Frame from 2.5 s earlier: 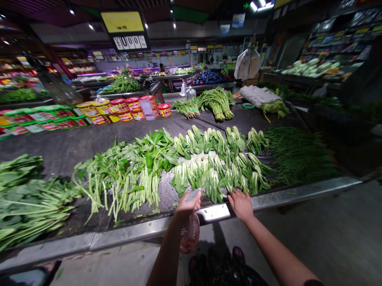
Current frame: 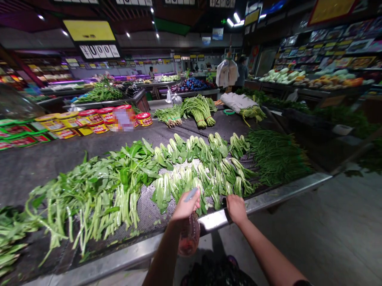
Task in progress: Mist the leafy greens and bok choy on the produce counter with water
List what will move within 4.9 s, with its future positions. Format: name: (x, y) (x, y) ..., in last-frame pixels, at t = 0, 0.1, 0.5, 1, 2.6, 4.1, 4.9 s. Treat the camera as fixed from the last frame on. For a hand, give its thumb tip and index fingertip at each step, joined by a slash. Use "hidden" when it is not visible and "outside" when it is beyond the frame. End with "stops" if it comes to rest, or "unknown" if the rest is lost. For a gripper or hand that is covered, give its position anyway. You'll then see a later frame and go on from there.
clear pink spray bottle with grey nozzle: (189, 226) (189, 225) (189, 216) (190, 204) (199, 191) (224, 182) (247, 182)
right hand: (229, 199)/(228, 203) (229, 199)/(229, 203) (229, 199)/(229, 203) (229, 200)/(229, 204) (229, 201)/(227, 204) (218, 186)/(222, 170) (243, 186)/(245, 171)

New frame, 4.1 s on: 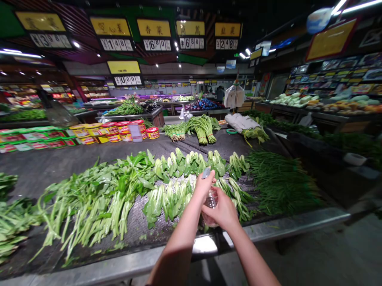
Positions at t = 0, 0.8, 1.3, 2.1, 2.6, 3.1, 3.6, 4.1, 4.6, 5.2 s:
clear pink spray bottle with grey nozzle: (210, 202) (235, 206) (237, 204) (220, 213) (205, 209) (191, 208) (178, 211) (169, 215) (162, 218) (152, 225)
right hand: (203, 205)/(211, 189) (229, 209)/(235, 194) (233, 209)/(237, 193) (215, 219)/(217, 199) (201, 217)/(203, 196) (185, 216)/(188, 194) (170, 219)/(176, 197) (161, 224)/(169, 201) (153, 229)/(161, 203) (143, 238)/(150, 209)

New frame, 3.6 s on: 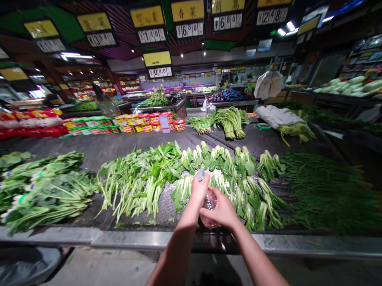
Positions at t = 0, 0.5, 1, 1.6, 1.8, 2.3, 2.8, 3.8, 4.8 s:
clear pink spray bottle with grey nozzle: (208, 203) (199, 205) (193, 207) (184, 212) (182, 212) (180, 215) (178, 216) (193, 212) (209, 211)
left hand: (209, 172)/(208, 178) (200, 173)/(201, 180) (193, 174)/(194, 182) (183, 178)/(185, 184) (180, 178)/(183, 186) (178, 180)/(180, 185) (177, 180)/(180, 188) (193, 179)/(193, 185) (213, 177)/(212, 184)
right hand: (202, 209)/(206, 189) (192, 212)/(199, 191) (185, 216)/(192, 193) (177, 222)/(182, 197) (176, 223)/(181, 198) (172, 226)/(179, 200) (171, 228)/(177, 201) (185, 223)/(192, 198) (202, 218)/(210, 196)

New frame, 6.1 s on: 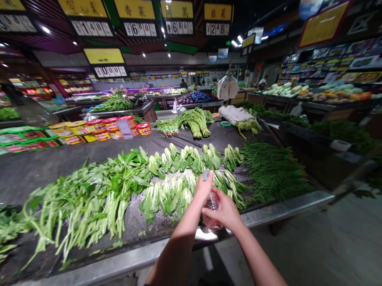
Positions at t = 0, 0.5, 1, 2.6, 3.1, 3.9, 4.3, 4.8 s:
clear pink spray bottle with grey nozzle: (211, 203) (228, 197) (229, 208) (199, 260) (175, 268) (139, 285) outside outside
left hand: (213, 171)/(214, 178) (230, 166)/(230, 175) (231, 176)/(230, 183) (201, 211)/(202, 219) (181, 217)/(185, 223) (153, 229)/(159, 233) (136, 230)/(139, 238) (125, 231)/(129, 240)
right hand: (205, 210)/(211, 191) (221, 203)/(227, 185) (225, 213)/(225, 198) (196, 248)/(199, 244) (173, 260)/(175, 253) (140, 275)/(146, 267) (124, 275)/(129, 268) (111, 278)/(113, 271)

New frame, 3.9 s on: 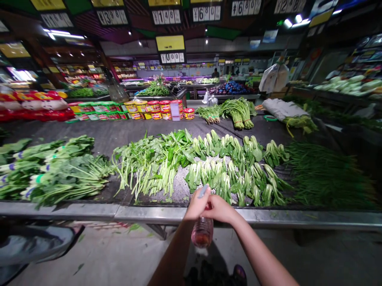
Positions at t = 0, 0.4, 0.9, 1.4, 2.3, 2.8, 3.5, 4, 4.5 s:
clear pink spray bottle with grey nozzle: (202, 222) (188, 220) (181, 219) (178, 221) (186, 200) (186, 198) (198, 191) (207, 191) (216, 190)
left hand: (211, 188)/(211, 194) (195, 186)/(196, 193) (189, 184)/(189, 192) (186, 185)/(186, 195) (185, 169)/(187, 176) unknown
right hand: (203, 216)/(206, 212) (189, 213)/(192, 210) (181, 211)/(181, 208) (178, 213)/(182, 210) (182, 217)/(190, 185) (182, 213)/(188, 187) (194, 206)/(199, 181) (201, 198)/(207, 180) (211, 196)/(217, 181)

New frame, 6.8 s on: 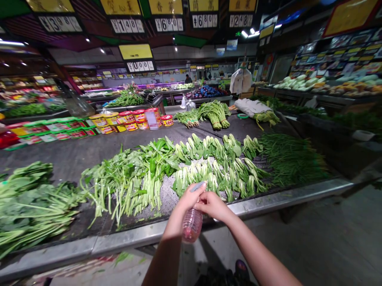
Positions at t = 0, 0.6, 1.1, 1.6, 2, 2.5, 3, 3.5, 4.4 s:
clear pink spray bottle with grey nozzle: (192, 218) (195, 216) (193, 215) (187, 214) (187, 216) (179, 230) (159, 241) (148, 241) hidden
right hand: (195, 207)/(201, 210) (206, 210)/(212, 211) (227, 195)/(227, 190) (224, 204)/(228, 205) (223, 205)/(227, 206) (222, 205)/(228, 207) (224, 205)/(229, 210) (225, 206)/(229, 211) (189, 202)/(188, 197)

